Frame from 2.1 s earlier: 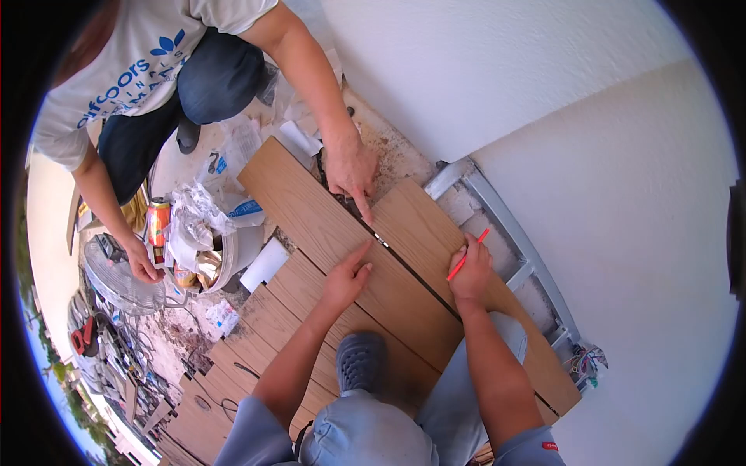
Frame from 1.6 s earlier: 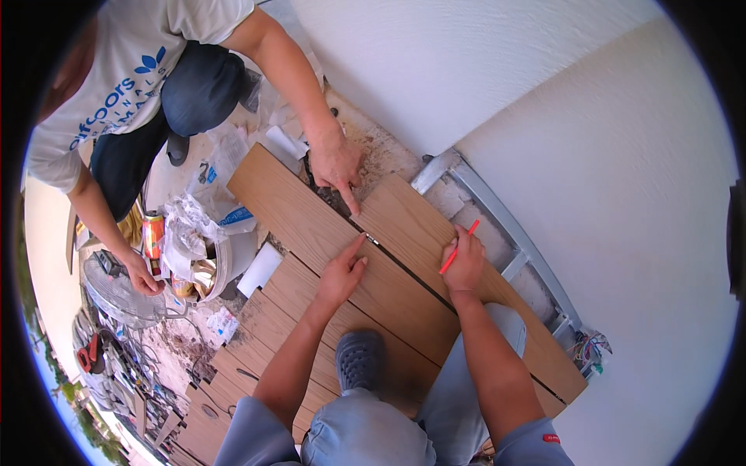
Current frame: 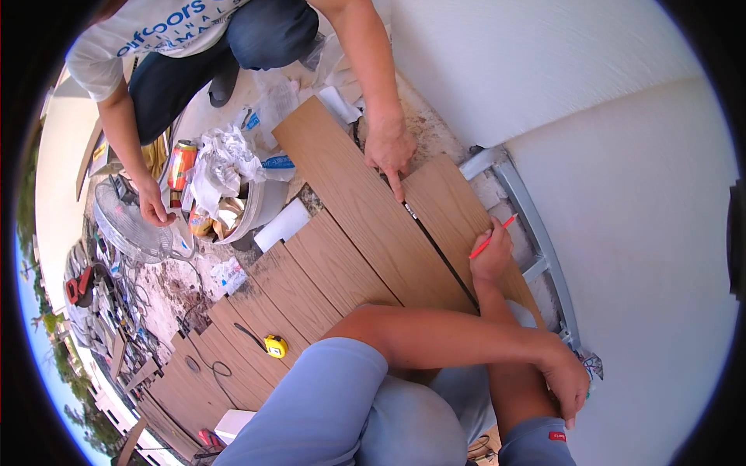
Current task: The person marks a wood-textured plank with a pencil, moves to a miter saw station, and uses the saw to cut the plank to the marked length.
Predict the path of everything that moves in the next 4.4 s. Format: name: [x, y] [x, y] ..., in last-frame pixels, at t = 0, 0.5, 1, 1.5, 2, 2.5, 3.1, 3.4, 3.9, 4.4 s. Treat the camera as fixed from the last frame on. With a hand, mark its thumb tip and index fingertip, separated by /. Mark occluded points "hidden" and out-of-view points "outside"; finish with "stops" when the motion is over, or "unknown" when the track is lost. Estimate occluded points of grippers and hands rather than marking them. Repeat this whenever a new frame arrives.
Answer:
left hand: [566, 426]/[551, 416] [564, 415]/[556, 410] [439, 265]/[433, 263] [401, 219]/[400, 213] [399, 212]/[403, 214] [401, 254]/[414, 235] [416, 262]/[430, 238] [421, 253]/[432, 232] [418, 259]/[430, 237] [414, 258]/[429, 235]
right hand: [488, 232]/[494, 216] [493, 235]/[500, 221] [497, 236]/[504, 220] [498, 237]/[502, 222] [495, 237]/[500, 223] [494, 233]/[499, 218] [494, 233]/[501, 222] [494, 218]/[499, 221] stops

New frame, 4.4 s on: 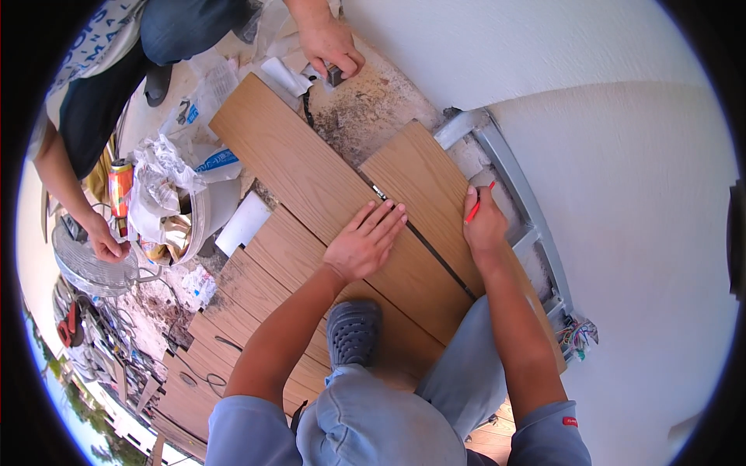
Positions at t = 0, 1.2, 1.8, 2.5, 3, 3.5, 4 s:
red pencil: [479, 204] [486, 208] [489, 211] [486, 199] [481, 204] [468, 198] [463, 197]
wood-textured plank: [471, 231] [470, 226] [468, 227] [471, 226] [482, 240] [486, 257] [483, 250]
left hand: [389, 244]/[404, 217] [389, 254]/[403, 224] [389, 257]/[405, 228] [395, 240]/[408, 212] [393, 243]/[406, 213] [387, 236]/[399, 213] [341, 81]/[320, 74]
right hand: [472, 190]/[478, 198] [479, 193]/[480, 197] [485, 198]/[484, 198] [477, 184]/[483, 194] [474, 189]/[480, 201] [457, 187]/[468, 183] [453, 188]/[464, 184]

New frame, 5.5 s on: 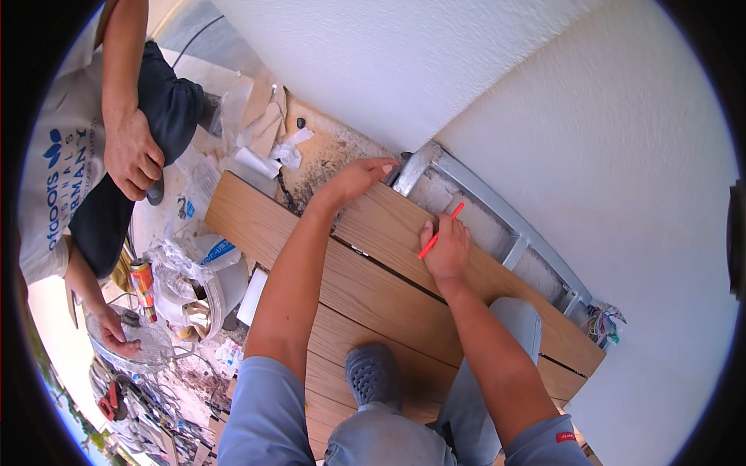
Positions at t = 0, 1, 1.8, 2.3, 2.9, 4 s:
small dark plank offcut: [393, 174] [391, 174] [391, 172] [391, 174] [404, 172] [313, 168]
left hand: [393, 169]/[397, 165] [381, 182]/[393, 165] [377, 182]/[392, 166] [380, 184]/[391, 165] [408, 180]/[398, 166] [347, 204]/[339, 200]

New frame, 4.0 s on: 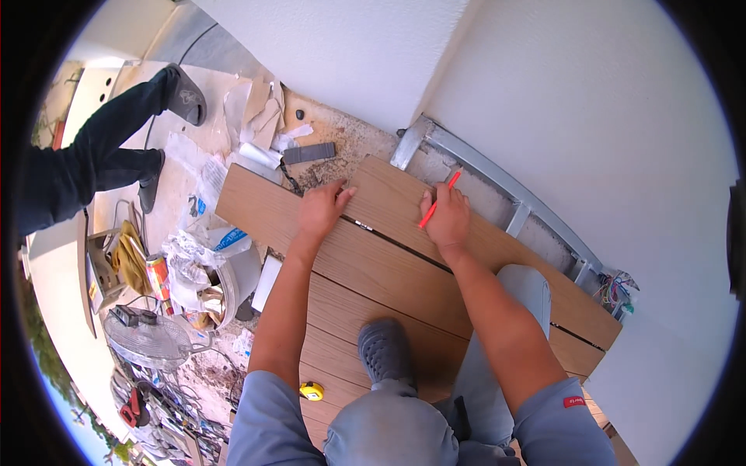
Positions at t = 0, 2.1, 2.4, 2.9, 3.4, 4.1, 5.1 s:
red pencil: [438, 199] [542, 329] [539, 305] [546, 300] [536, 290] [511, 274] [507, 243]
wood-textured plank: [480, 242] [516, 275] [500, 259] [497, 257] [492, 255] [495, 250] [543, 287]
left hand: [347, 184]/[340, 181] [339, 182]/[331, 180] [330, 182]/[323, 178] [449, 213]/[450, 190] [449, 233]/[448, 202] [451, 247]/[452, 219] [429, 236]/[436, 214]
right hand: [429, 195]/[437, 190] [532, 319]/[536, 314] [531, 304]/[537, 295] [541, 298]/[547, 288] [529, 287]/[534, 278] [496, 275]/[499, 262] [496, 249]/[503, 243]

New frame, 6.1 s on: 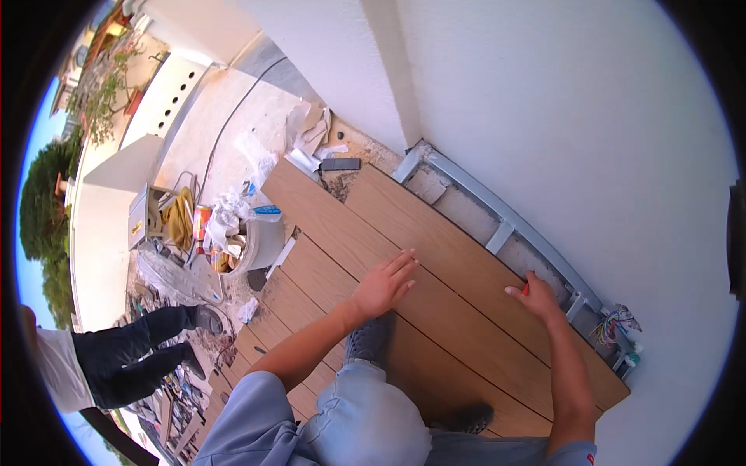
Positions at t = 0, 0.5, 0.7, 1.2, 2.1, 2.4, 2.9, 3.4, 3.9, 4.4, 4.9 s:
red pencil: [528, 281] [547, 313] [558, 337] hidden hidden hidden hidden hidden hidden hidden hidden
wood-textured plank: [480, 274] [485, 297] [464, 317] outside hidden hidden hidden hidden hidden hidden hidden
left hand: [408, 283]/[413, 262] [317, 409]/[337, 412] [300, 445]/[320, 446] outside outside outside outside outside outside outside outside
right hand: [506, 288]/[524, 285] [526, 326]/[536, 307] [535, 356]/[538, 328] unknown

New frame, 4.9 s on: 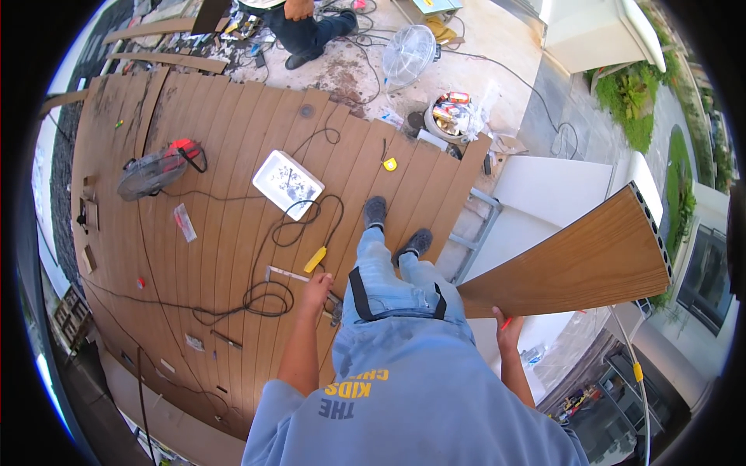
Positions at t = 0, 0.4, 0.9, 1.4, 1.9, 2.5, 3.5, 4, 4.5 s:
red pencil: [506, 324] [512, 296] [507, 242] [497, 227] [478, 204] [474, 203] [494, 193] [462, 147] [380, 85]
wood-textured plank: [545, 277] [546, 251] [529, 201] [509, 210] [481, 196] [474, 195] [494, 156] [454, 84] [361, 27]
left hand: [329, 275]/[332, 280] [324, 270]/[325, 270] [345, 223]/[343, 228] [364, 125]/[368, 123] [366, 134]/[364, 137] [367, 136]/[367, 139] [335, 255]/[342, 263] [308, 248]/[315, 253] [250, 213]/[257, 221]
right hand: [497, 307]/[502, 301] [499, 282]/[505, 273] [491, 233]/[497, 225] [483, 224]/[495, 221] [463, 206]/[469, 207] [460, 201]/[472, 202] [476, 191]/[481, 183] [443, 147]/[445, 136] [364, 91]/[366, 75]

